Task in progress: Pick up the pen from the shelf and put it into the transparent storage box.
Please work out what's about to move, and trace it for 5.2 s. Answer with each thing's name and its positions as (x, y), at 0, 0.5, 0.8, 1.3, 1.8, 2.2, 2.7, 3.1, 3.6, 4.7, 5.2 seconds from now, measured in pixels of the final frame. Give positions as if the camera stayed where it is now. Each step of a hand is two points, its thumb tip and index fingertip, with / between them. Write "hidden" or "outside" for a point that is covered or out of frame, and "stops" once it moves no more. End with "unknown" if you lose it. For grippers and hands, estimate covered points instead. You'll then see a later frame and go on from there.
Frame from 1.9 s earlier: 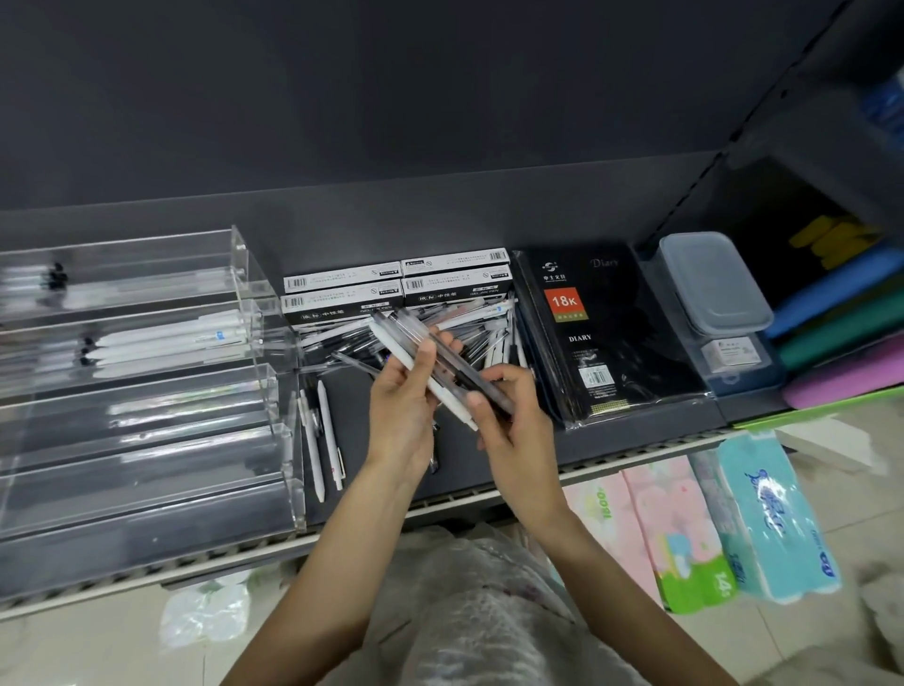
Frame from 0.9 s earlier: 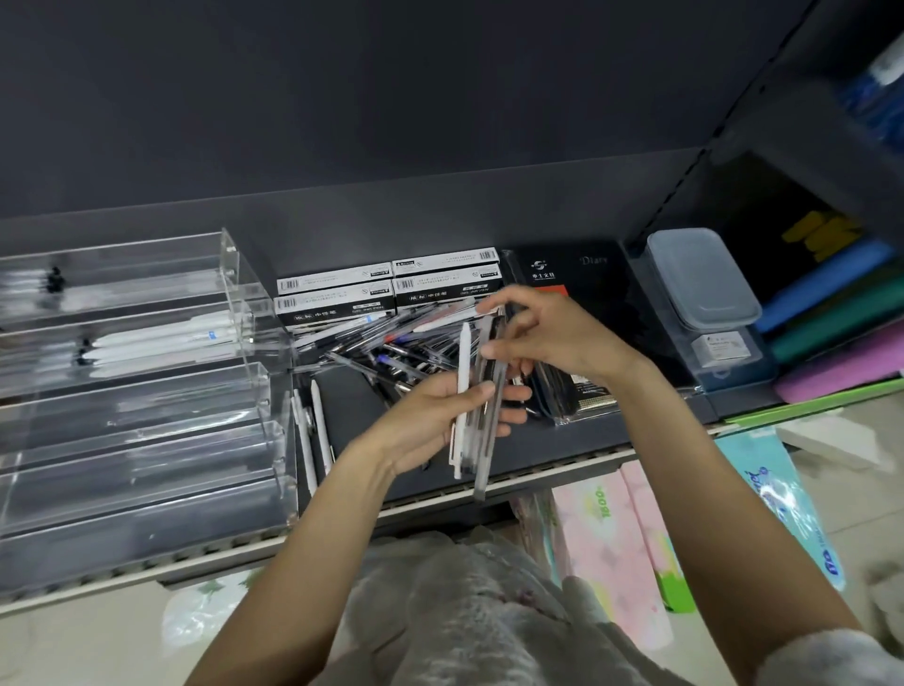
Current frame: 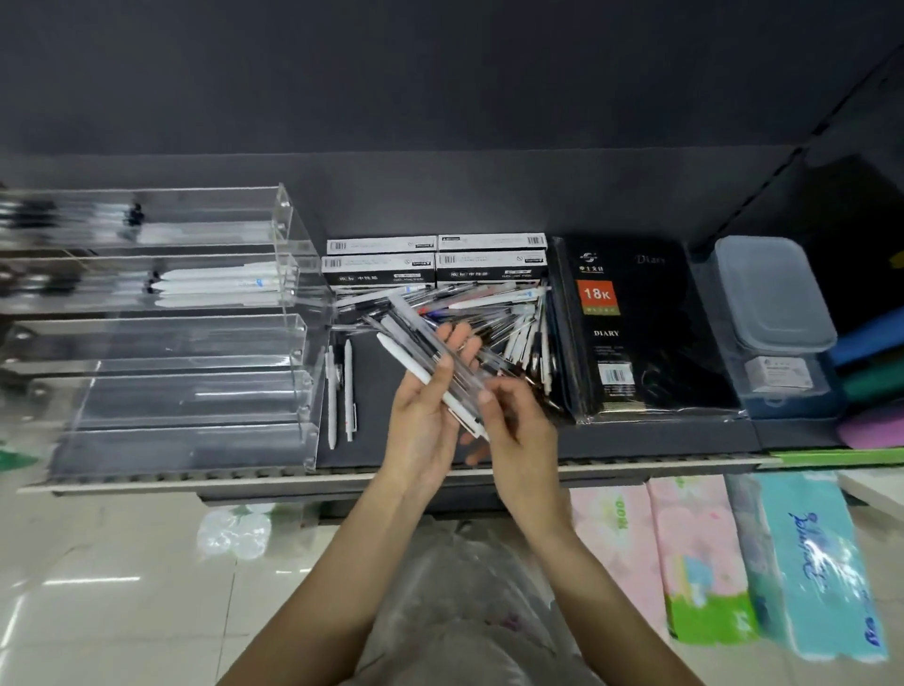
white retractable pen: (428, 382) (335, 431) (202, 426) (27, 357) (46, 334) (47, 329) outside outside (23, 352) (82, 304) (188, 270)
frosted translucent pen: (441, 354) (330, 395) (210, 388) (205, 217) (237, 219) (138, 213) (138, 213) (138, 213) (138, 213) hidden hidden
clear pen with black grip: (435, 365) (328, 405) (202, 405) (36, 336) (54, 312) (44, 305) (77, 276) (14, 277) (14, 277) hidden hidden
frosted translucent pen: hidden hidden (211, 415) (45, 347) (62, 325) (64, 319) (18, 340) (4, 342) (119, 240) (190, 213) (190, 213)
left hand: (451, 356)/(457, 323) (351, 407)/(365, 409) (213, 404)/(226, 402) (31, 333)/(58, 331) (50, 312)/(72, 311) (54, 307)/(83, 306) (8, 325)/(18, 313) outside/(5, 314) (38, 334)/(38, 322) (104, 291)/(112, 287) (115, 293)/(141, 280)
right hand: (481, 393)/(475, 392) (395, 413)/(389, 417) (282, 404)/(273, 395) (239, 226)/(245, 223) (261, 206)/(264, 204) (66, 316)/(71, 296) (120, 280)/(105, 273) (21, 289)/(33, 285) (145, 261)/(140, 249) (123, 322)/(127, 309) (241, 284)/(235, 286)

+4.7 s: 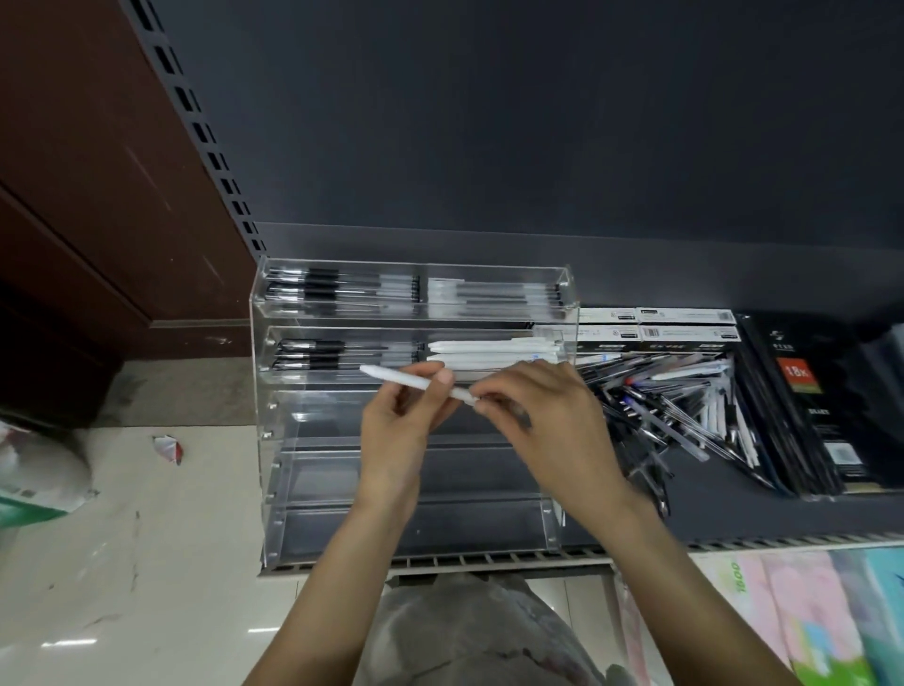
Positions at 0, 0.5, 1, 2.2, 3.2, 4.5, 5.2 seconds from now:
white retractable pen: (424, 385) (487, 346) (486, 347) hidden hidden hidden hidden
frosted pen with blue end: hidden hidden hidden (720, 420) (720, 420) (704, 371) (730, 401)
left hand: (447, 372)/(448, 366) (429, 370)/(429, 352) (433, 373)/(436, 353) (676, 459)/(603, 411) (663, 447)/(655, 384) (711, 369)/(730, 371) (753, 385)/(758, 389)
right hand: (476, 406)/(474, 392) (533, 361)/(530, 363) (545, 373)/(521, 371) (725, 473)/(729, 428) (697, 443)/(701, 438) (856, 393)/(837, 402) (769, 408)/(762, 425)

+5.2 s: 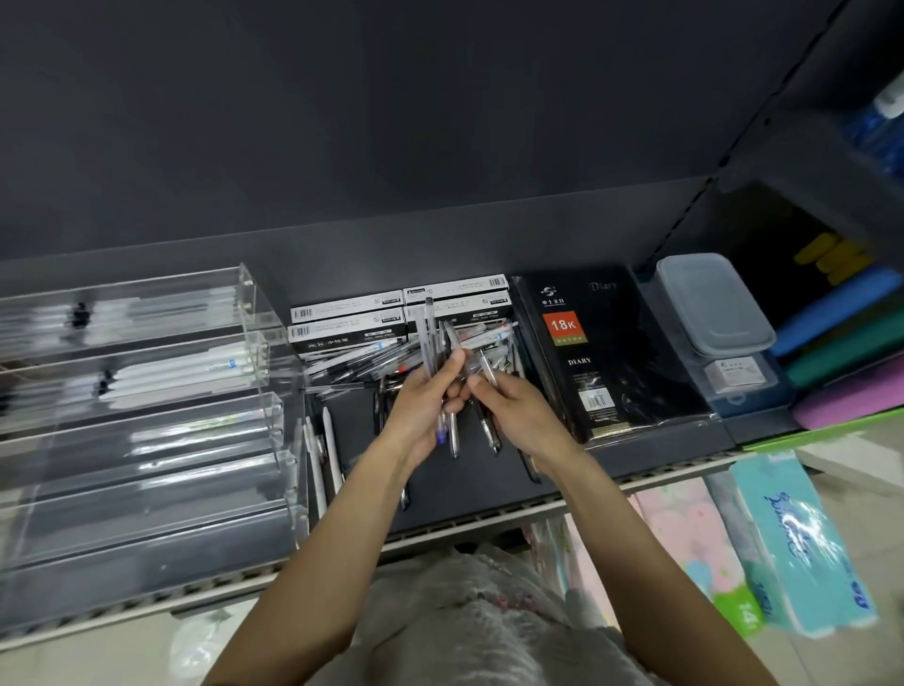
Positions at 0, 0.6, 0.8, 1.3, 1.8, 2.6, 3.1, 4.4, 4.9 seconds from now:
frosted pen with blue end: (434, 372) (431, 411) (433, 414) (430, 418) (408, 421) (381, 408) stops
clear pen with black cap: hidden hidden hidden hidden hidden (431, 368) (410, 397) (409, 363) (403, 386)
left hand: (463, 351)/(479, 353) (458, 388)/(481, 385) (463, 398)/(485, 396) (465, 410)/(481, 400) (441, 410)/(462, 404) (400, 377)/(420, 358) (407, 386)/(426, 379) (393, 380)/(402, 359) (405, 382)/(405, 356)
right hand: (472, 372)/(458, 391) (464, 382)/(463, 360) (456, 387)/(462, 360) (444, 395)/(445, 378) (434, 385)/(440, 382) (459, 421)/(466, 416) (429, 470)/(437, 453) (458, 402)/(463, 398) (437, 432)/(442, 426)

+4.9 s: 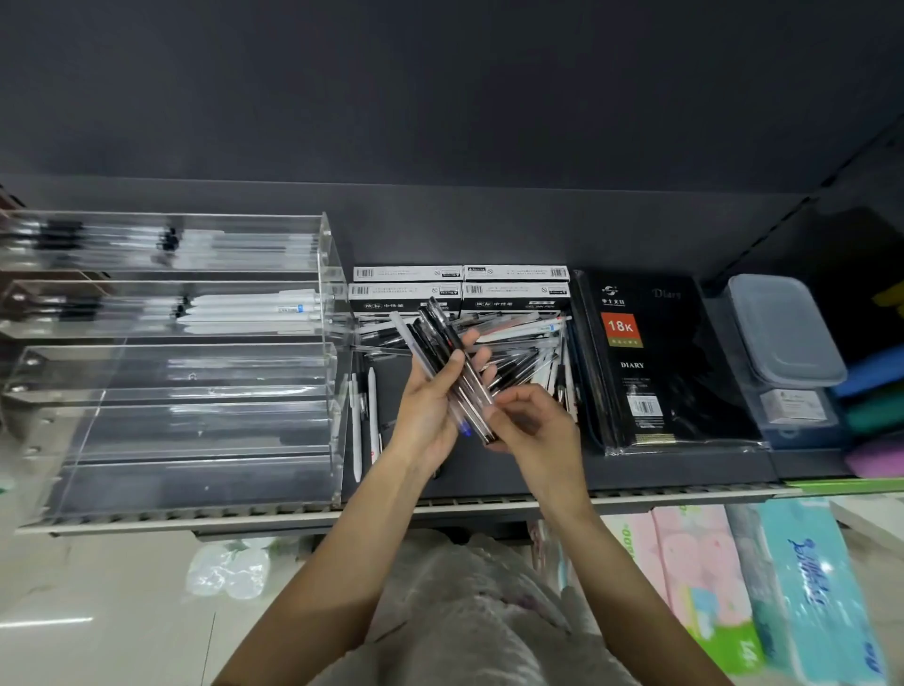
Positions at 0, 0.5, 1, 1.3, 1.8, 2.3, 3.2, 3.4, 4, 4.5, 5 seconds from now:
frosted pen with blue end: (431, 373) (417, 371) (397, 405) (321, 455) (47, 479) outside outside outside outside outside outside
clear pen with black cap: (462, 356) (455, 351) (431, 383) (353, 414) (73, 434) (100, 288) (24, 297) (24, 297) hidden hidden hidden
clear pen with black cap: hidden hidden hidden hidden (61, 445) outside outside outside (83, 304) (26, 303) hidden
clear pen with black cap: hidden hidden hidden hidden (44, 456) outside outside outside outside outside (55, 312)
clear pen with black cap: hidden hidden hidden hidden (83, 461) (2, 420) (0, 381) (3, 382) (21, 398) (17, 386) (17, 395)
left hand: (463, 353)/(464, 328) (451, 353)/(462, 330) (434, 384)/(438, 367) (361, 416)/(362, 397) (86, 436)/(106, 445) outside/(2, 383) outside outside/(13, 339) outside/(26, 361) outside/(24, 346) outside/(8, 362)
right hand: (487, 407)/(493, 403) (458, 418)/(471, 407) (449, 433)/(452, 430) (400, 434)/(391, 442) (155, 438)/(142, 440) (159, 291)/(137, 283) (56, 324)/(56, 309) (28, 355)/(23, 343) (124, 301)/(133, 298) (58, 378)/(50, 366) (144, 303)/(131, 294)

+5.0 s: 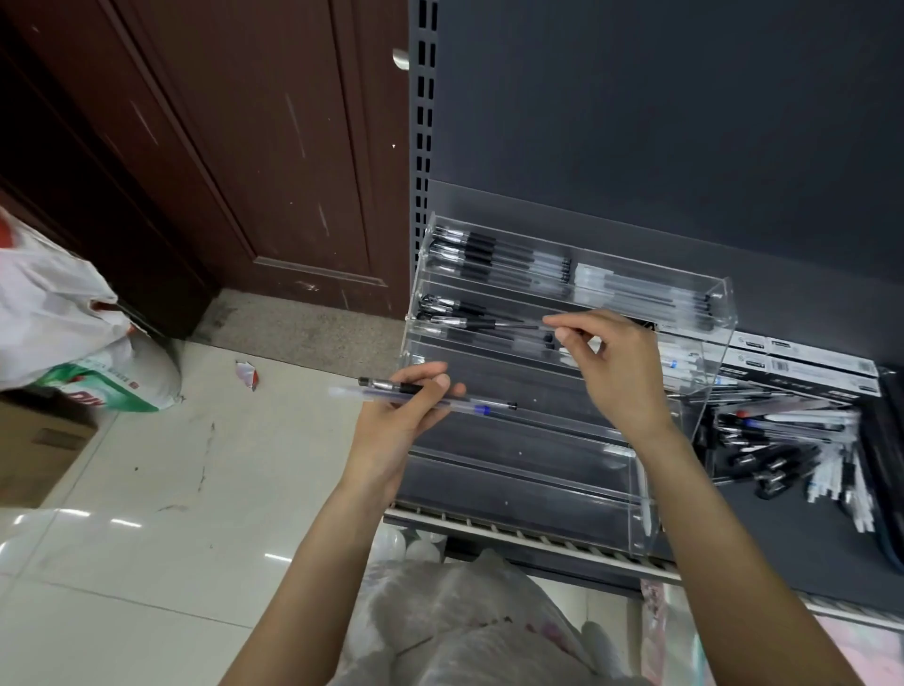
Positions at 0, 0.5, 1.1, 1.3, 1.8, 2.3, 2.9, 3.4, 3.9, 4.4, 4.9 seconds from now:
frosted pen with blue end: (410, 400) (405, 399) (411, 393) (416, 399) (426, 423) (406, 417) (572, 412) (627, 420) (607, 415) (645, 372) (647, 289)
clear pen with black cap: (436, 395) (433, 392) (439, 389) (445, 392) (514, 386) (461, 392) hidden hidden (458, 391) stops
left hand: (443, 376)/(448, 365) (439, 373)/(444, 362) (445, 367)/(450, 358) (452, 373)/(455, 358) (462, 404)/(466, 399) (437, 403)/(437, 393) (493, 414)/(491, 392) (501, 407)/(497, 389) (562, 429)/(570, 410) (603, 379)/(610, 363) (601, 280)/(602, 276)
right hand: (558, 333)/(544, 321) (544, 334)/(529, 324) (520, 348)/(509, 337) (510, 355)/(499, 334) (563, 399)/(552, 389) (495, 398)/(477, 391) (614, 444)/(610, 432) (695, 426)/(689, 411) (674, 415)/(669, 407) (735, 370)/(723, 360) (719, 298)/(704, 285)

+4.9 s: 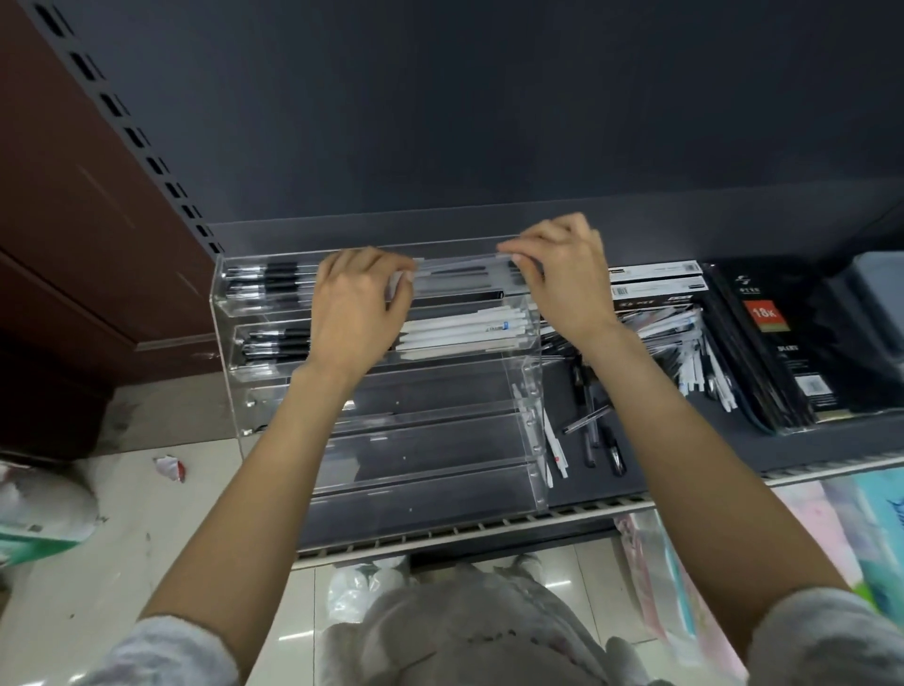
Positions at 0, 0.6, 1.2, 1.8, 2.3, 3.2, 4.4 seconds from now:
bunch of black-capped pens: hidden hidden hidden (670, 412) (703, 450) (696, 476) (569, 459)
clear pen with black cap: hidden hidden hidden (680, 445) (718, 491) (751, 437) (584, 440)
left hand: (401, 272)/(409, 266) (654, 394)/(654, 380) (581, 401)/(561, 384) (698, 414)/(710, 404) (732, 453)/(745, 438) (708, 462)/(736, 451) (607, 438)/(613, 425)
right hand: (517, 253)/(503, 246) (694, 428)/(682, 395) (653, 430)/(642, 393) (692, 376)/(680, 346) (703, 402)/(691, 362) (791, 365)/(785, 358) (630, 460)/(633, 461)

